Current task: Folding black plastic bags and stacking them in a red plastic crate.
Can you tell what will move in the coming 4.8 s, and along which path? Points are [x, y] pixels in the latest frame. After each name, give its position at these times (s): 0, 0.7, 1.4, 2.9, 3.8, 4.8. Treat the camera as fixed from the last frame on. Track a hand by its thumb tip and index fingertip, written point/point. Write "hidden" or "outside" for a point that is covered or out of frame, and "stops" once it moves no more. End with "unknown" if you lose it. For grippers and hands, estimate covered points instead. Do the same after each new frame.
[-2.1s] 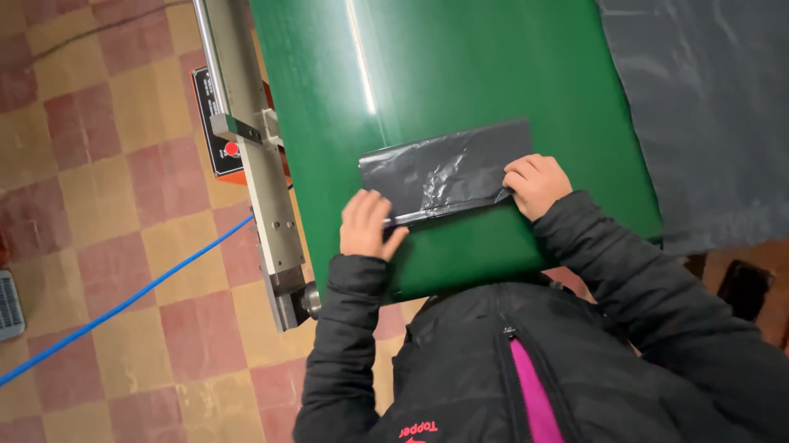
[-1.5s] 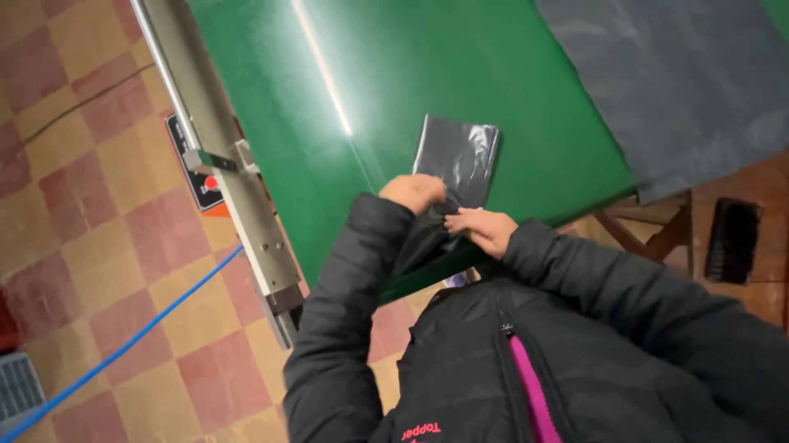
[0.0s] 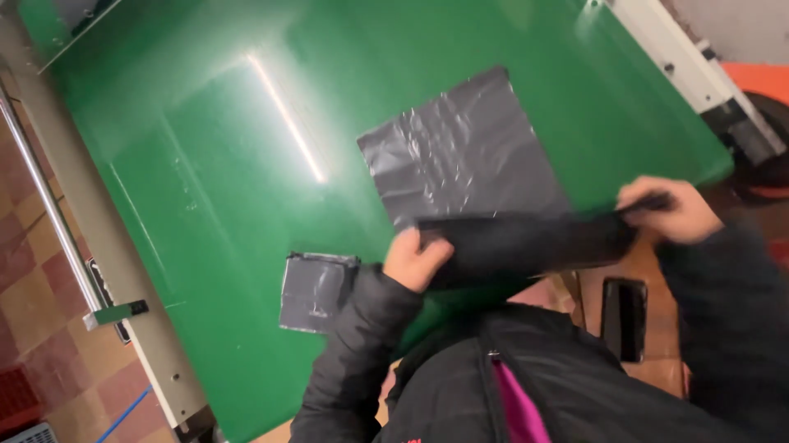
black plastic bag: [317, 293] [317, 293] [317, 293] [317, 293] [309, 333] hidden
black plastic bag: [487, 197] [463, 196] [478, 202] [407, 265] [336, 337] [717, 421]
left hand: [445, 243]/[444, 246] [375, 160]/[357, 151] [378, 229]/[390, 210] [340, 322]/[323, 316] [312, 352]/[304, 337] [533, 385]/[538, 367]
right hand: [629, 210]/[616, 192] [472, 106]/[477, 83] [548, 229]/[537, 224] [400, 303]/[399, 273] [331, 368]/[325, 329] outside

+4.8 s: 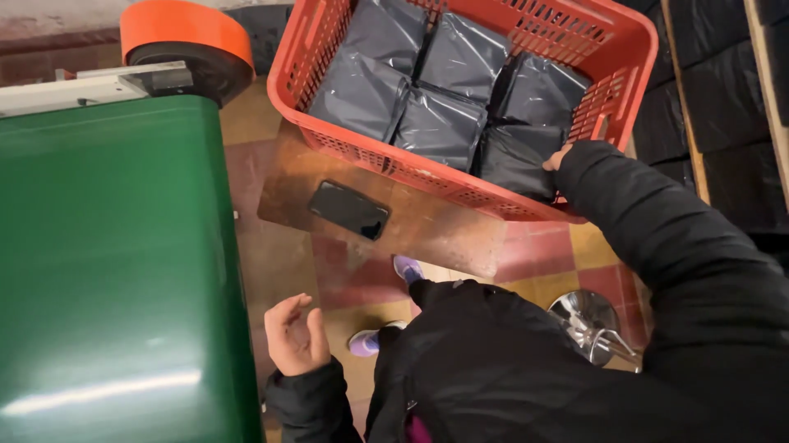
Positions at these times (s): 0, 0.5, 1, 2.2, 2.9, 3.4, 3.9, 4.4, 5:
black plastic bag: [518, 160] [536, 144] hidden hidden hidden hidden hidden hidden hidden
black plastic bag: hidden outside outside outside outside outside outside [191, 434] [196, 417]
left hand: [316, 309]/[297, 298] [312, 342]/[292, 338] outside outside outside outside outside outside [252, 330]/[217, 308]
right hand: [548, 170]/[555, 161] [589, 180]/[582, 168] [320, 430]/[270, 437] outside/[42, 436] outside/[57, 442] outside outside [214, 417]/[213, 414] [305, 261]/[283, 248]

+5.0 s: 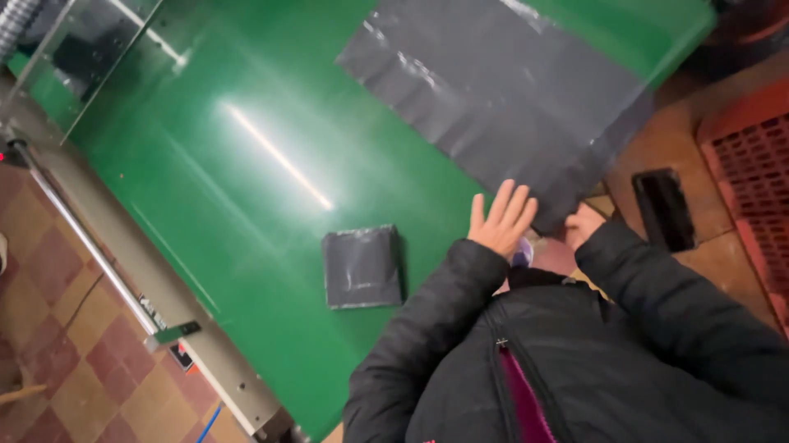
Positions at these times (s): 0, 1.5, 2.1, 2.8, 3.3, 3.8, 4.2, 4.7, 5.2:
black plastic bag: [364, 267] [364, 267] [364, 267] [364, 267] [364, 267] [392, 289] [361, 297] [608, 219] hidden
black plastic bag: [499, 98] [480, 143] [486, 123] [537, 119] [490, 183] [373, 256] [368, 291] [636, 216] outside
left hand: [515, 238]/[523, 200] [409, 130]/[435, 115] [481, 176]/[466, 155] [512, 92]/[495, 99] [454, 223]/[432, 222] [336, 271]/[311, 273] [347, 285]/[331, 283] [553, 275]/[550, 253] [570, 281]/[568, 266]
right hand: [560, 222]/[548, 196] [504, 47]/[500, 40] [554, 98]/[547, 91] [569, 118]/[556, 114] [501, 188]/[499, 165] [375, 268]/[372, 234] [375, 288]/[360, 240] [727, 237]/[741, 223] outside

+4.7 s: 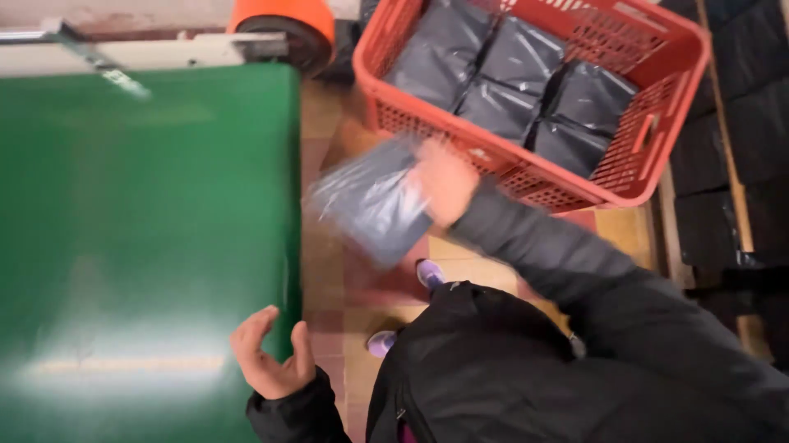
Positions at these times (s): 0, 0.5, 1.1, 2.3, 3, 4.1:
black plastic bag: [370, 201] [582, 106] [593, 80] hidden hidden hidden
black plastic bag: hidden hidden hidden [235, 430] [246, 377] [262, 420]
left hand: [301, 320]/[268, 316] [357, 288]/[345, 280] [366, 317]/[351, 312] outside outside outside
right hand: [412, 184]/[414, 166] [613, 92]/[635, 80] [554, 104]/[550, 90] [358, 412]/[343, 424] [132, 386]/[128, 382] outside

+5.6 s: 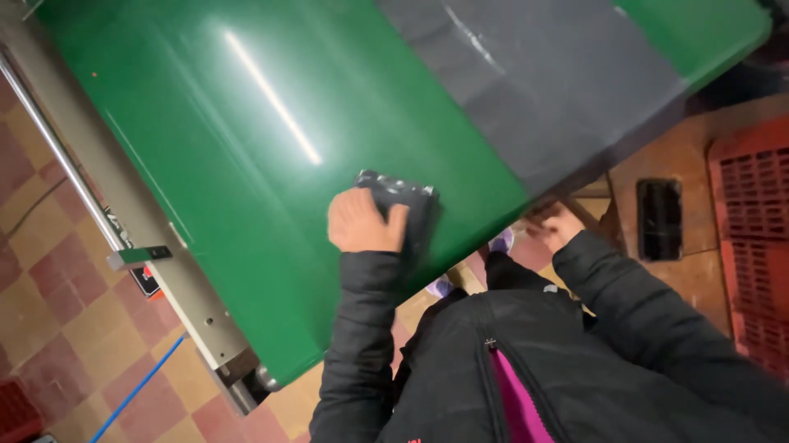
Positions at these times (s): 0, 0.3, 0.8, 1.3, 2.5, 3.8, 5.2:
black plastic bag: [401, 215] [359, 204] [359, 204] [359, 204] [359, 204] [359, 204] [495, 196]
black plastic bag: [542, 80] [517, 75] [497, 83] [485, 85] [503, 94] [438, 174] [492, 198]
left hand: [404, 209]/[376, 202] [541, 189]/[552, 165] [476, 106]/[474, 96] [415, 53]/[401, 52] [480, 147]/[473, 135] [394, 185]/[374, 180] [515, 179]/[520, 140]
right hand: [538, 228]/[527, 212] [582, 208]/[572, 174] [628, 60]/[627, 54] outside [546, 104]/[534, 89] [454, 188]/[444, 157] [556, 188]/[561, 172]

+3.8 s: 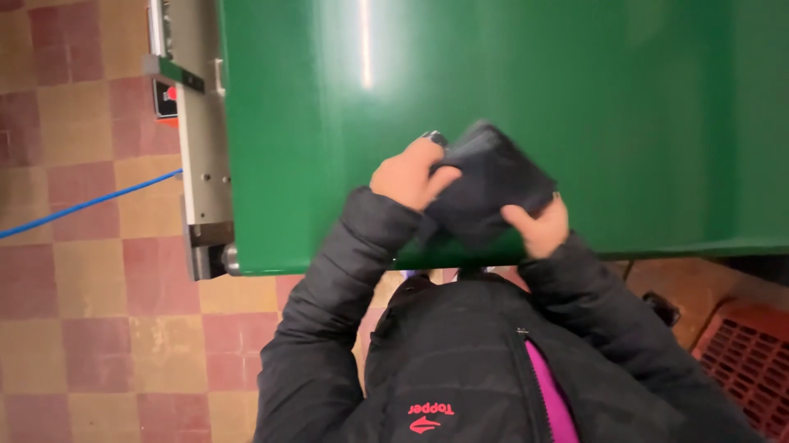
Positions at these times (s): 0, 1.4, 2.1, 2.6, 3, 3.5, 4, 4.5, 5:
black plastic bag: [432, 229] [571, 242] hidden hidden hidden hidden hidden hidden hidden
black plastic bag: [491, 185] [678, 263] outside hidden hidden hidden hidden hidden hidden
black plastic bag: hidden hidden hidden outside outside [329, 91] [319, 78] [312, 136] [315, 131]
left hand: [464, 176]/[447, 160] [587, 237]/[623, 205] [522, 234]/[529, 213] [503, 240]/[488, 248] [363, 241]/[344, 204] [327, 213]/[323, 195] [287, 218]/[292, 204] [245, 134]/[249, 135] [245, 130]/[236, 132]
right hand: [511, 210]/[518, 175] [606, 263]/[618, 251] outside [749, 289]/outside [407, 237]/[403, 194] unknown

